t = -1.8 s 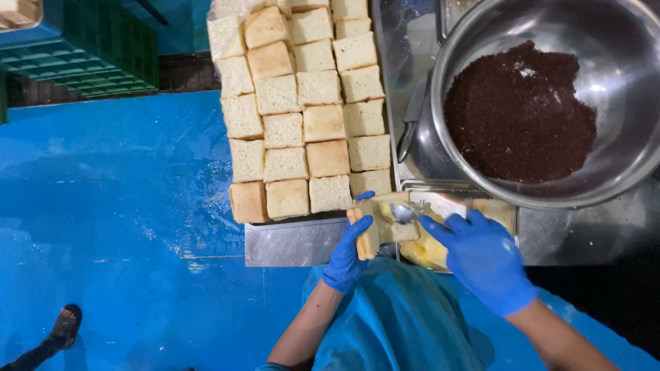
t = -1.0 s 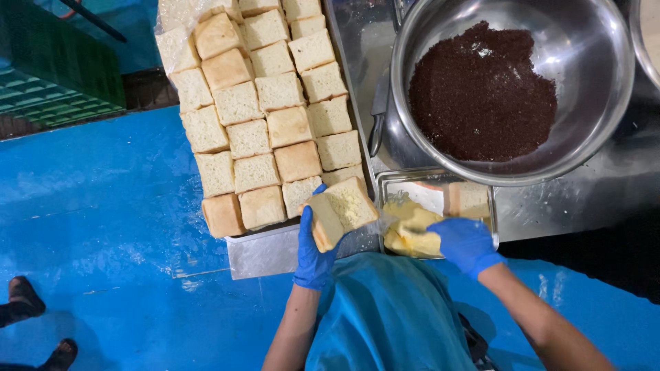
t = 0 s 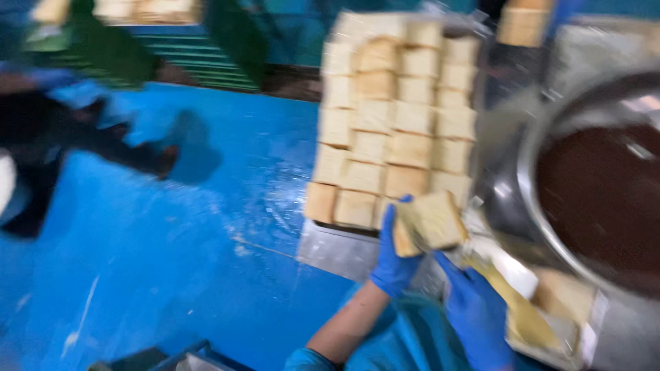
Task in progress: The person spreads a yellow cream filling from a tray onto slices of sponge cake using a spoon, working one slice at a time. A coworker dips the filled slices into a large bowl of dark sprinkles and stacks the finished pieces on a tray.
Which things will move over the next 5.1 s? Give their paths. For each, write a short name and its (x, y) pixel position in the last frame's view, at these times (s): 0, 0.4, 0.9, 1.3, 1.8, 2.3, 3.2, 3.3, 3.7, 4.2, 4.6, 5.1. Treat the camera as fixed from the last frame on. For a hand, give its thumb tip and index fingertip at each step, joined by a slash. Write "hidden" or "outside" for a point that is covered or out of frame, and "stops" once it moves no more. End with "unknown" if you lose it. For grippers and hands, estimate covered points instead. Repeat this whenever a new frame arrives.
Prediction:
metal spoon: (421, 242) (411, 233) (420, 256) (427, 246) (452, 262) (439, 238) (509, 272) (508, 285) (499, 288) (438, 250) (438, 249) (469, 272)
split sponge cake slice: (428, 224) (432, 212) (421, 223) (422, 218) (423, 211) (446, 219) (415, 218) (420, 218) (428, 217) (434, 223) stops
left hand: (389, 212)/(411, 201) (385, 210)/(402, 198) (378, 213)/(405, 195) (383, 208)/(408, 192) (377, 210)/(399, 193) (396, 216)/(421, 198) (378, 209)/(407, 196) (380, 208)/(408, 195) (380, 212)/(406, 196) (394, 215)/(421, 198) stops
right hand: (458, 286)/(444, 258) (453, 270)/(439, 249) (464, 291)/(447, 265) (466, 280)/(445, 252) (478, 278)/(465, 254) (475, 272)/(465, 252) (536, 292)/(522, 280) (527, 300)/(518, 288) (540, 315)/(525, 302) (481, 284)/(462, 258) (479, 276)/(459, 252) (510, 303)/(492, 277)

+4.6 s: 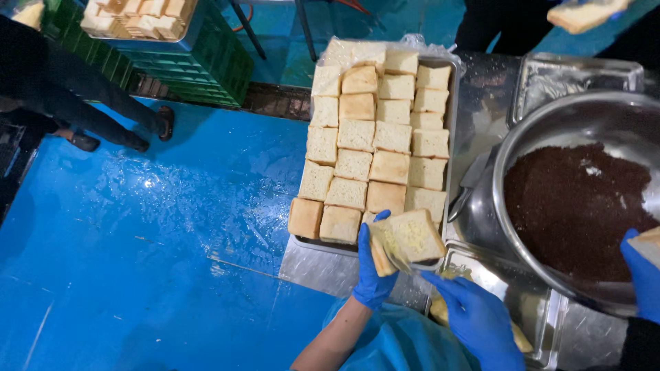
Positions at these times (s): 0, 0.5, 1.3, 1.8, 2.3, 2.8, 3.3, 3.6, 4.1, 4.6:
metal spoon: (405, 265) (434, 287) outside outside (501, 320) (510, 313) (500, 302) (494, 298) (484, 246) (492, 255)
split sponge cake slice: (405, 241) (403, 239) (525, 302) stops
split sponge cake slice: (372, 222) (372, 222) (372, 222) (372, 222) (372, 222) (376, 231) (375, 231) (375, 230) (432, 266) (432, 280)
left hand: (364, 227)/(388, 212) (358, 226)/(388, 213) (562, 291)/(539, 267) (515, 296)/(516, 274) (381, 239)/(401, 218) (376, 240)/(398, 219) (372, 234)/(397, 216) (377, 237)/(395, 223) (422, 250)/(440, 227) (435, 269)/(443, 245)
right hand: (442, 290)/(425, 267) (471, 316)/(455, 292) outside outside/(644, 232) (647, 253)/(613, 225) (509, 336)/(509, 323) (504, 326)/(502, 312) (498, 326)/(498, 310) (446, 283)/(459, 275) (458, 293)/(472, 281)

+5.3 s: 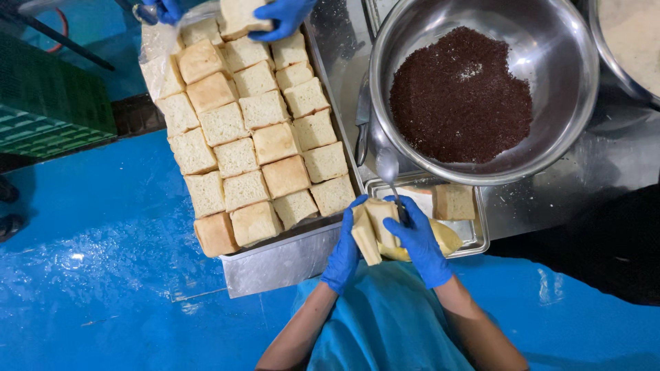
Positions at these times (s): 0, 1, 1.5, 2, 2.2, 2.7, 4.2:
metal spoon: (390, 173) (404, 188) (410, 216) (392, 231) (351, 209) (322, 226) (416, 228)
split sponge cake slice: (374, 228) (351, 222) (336, 217) (329, 211) (340, 211) (333, 206) (328, 214)
left hand: (348, 212)/(365, 199) (318, 221)/(338, 202) (308, 222)/(319, 201) (298, 220)/(306, 199) (302, 219)/(318, 197) (290, 220)/(305, 190) (287, 227)/(304, 199)
right hand: (387, 222)/(390, 201) (430, 214)/(421, 199) (428, 225)/(420, 221) (426, 243)/(414, 237) (383, 240)/(372, 225) (365, 248)/(353, 232) (433, 241)/(425, 235)

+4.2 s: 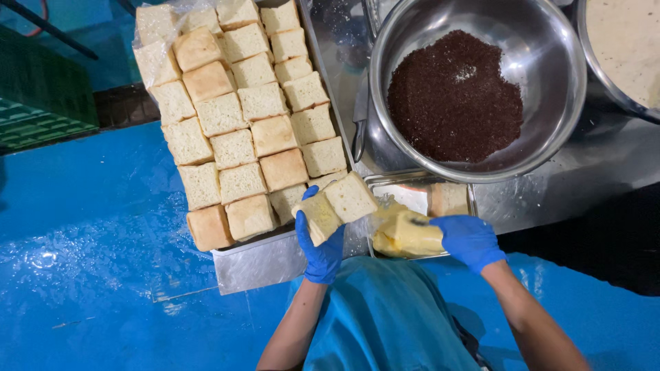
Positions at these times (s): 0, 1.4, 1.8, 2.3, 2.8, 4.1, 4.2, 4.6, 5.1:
metal spoon: (421, 222) (366, 208) (374, 198) (367, 208) (350, 209) (512, 229) (512, 228) (523, 220) (462, 195)
split sponge cake slice: (335, 206) (350, 205) (343, 202) (341, 201) (346, 201) (404, 201) (414, 197) (452, 192) (449, 194)
left hand: (299, 216)/(314, 189) (314, 207)/(327, 186) (306, 210)/(319, 186) (306, 211)/(318, 187) (306, 211)/(319, 185) (420, 192)/(404, 171) (433, 183)/(416, 165) (464, 180)/(462, 150) (354, 203)/(364, 182)
right hand: (438, 234)/(429, 228) (402, 235)/(384, 216) (408, 231)/(392, 210) (403, 231)/(389, 214) (384, 227)/(373, 210) (520, 198)/(513, 180) (529, 144)/(504, 129) (532, 103)/(500, 81) (475, 199)/(477, 189)

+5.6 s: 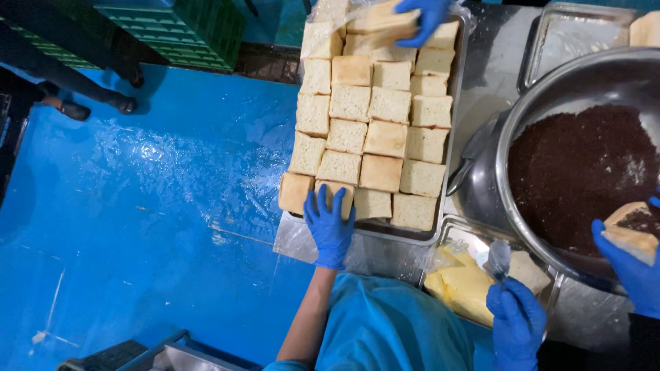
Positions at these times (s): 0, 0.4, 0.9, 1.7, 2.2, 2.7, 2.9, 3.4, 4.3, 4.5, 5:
metal spoon: (499, 262) (489, 258) (478, 256) (332, 192) (356, 197) (430, 205) (441, 211) (432, 216) (442, 220) (435, 214) (480, 273)
golden-crusted sponge cake slice: (334, 198) (348, 208) (335, 209) (288, 224) (290, 222) (347, 213) (363, 207) (365, 204) (365, 217) (363, 215) (354, 224)
pale sponge cake slice: hidden hidden hidden (314, 207) (345, 213) (396, 208) (409, 203) (409, 199) (408, 207) (406, 206) (400, 219)
left hand: (353, 208)/(344, 189) (355, 229)/(356, 201) (333, 223)/(331, 202) (284, 224)/(271, 214) (248, 247)/(275, 212) (302, 225)/(330, 199) (326, 213)/(352, 191) (329, 212)/(361, 184) (326, 213)/(376, 181) (330, 208)/(374, 183) (331, 208)/(376, 193)
right hand: (507, 298)/(506, 284) (497, 291)/(497, 275) (485, 288)/(484, 273) (321, 207)/(314, 200) (350, 226)/(346, 214) (398, 232)/(397, 220) (409, 231)/(408, 219) (404, 229)/(403, 219) (405, 236)/(403, 224) (405, 242)/(402, 228) (493, 300)/(490, 286)

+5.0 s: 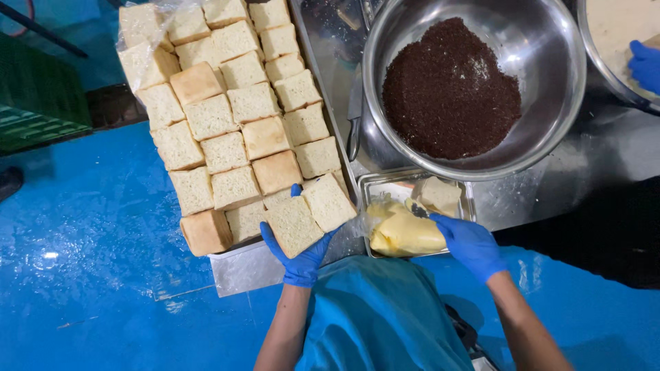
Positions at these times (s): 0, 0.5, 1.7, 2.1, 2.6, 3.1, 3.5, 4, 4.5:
metal spoon: (419, 210) (409, 227) (392, 236) (371, 250) (409, 220) (401, 235) (403, 237) (358, 218) (329, 245)
golden-crusted sponge cake slice: (294, 226) (285, 230) (306, 238) (321, 238) (304, 230) (308, 229) (312, 229) (324, 228) (316, 229)
pale sponge cake slice: (329, 202) (320, 203) (341, 215) (355, 216) (339, 208) (343, 205) (347, 206) (357, 207) (350, 206)
left hand: (259, 226)/(296, 189) (253, 230)/(289, 192) (277, 239)/(307, 202) (293, 232)/(324, 198) (277, 230)/(307, 197) (280, 227)/(310, 193) (283, 226)/(314, 193) (295, 224)/(320, 191) (287, 227)/(313, 196)
right hand: (438, 227)/(431, 217) (422, 223)/(410, 221) (432, 246)/(417, 237) (410, 256)/(389, 242) (433, 234)/(420, 224) (423, 235)/(414, 233) (419, 237)/(412, 237) (397, 244)/(387, 230) (366, 265)/(356, 253)

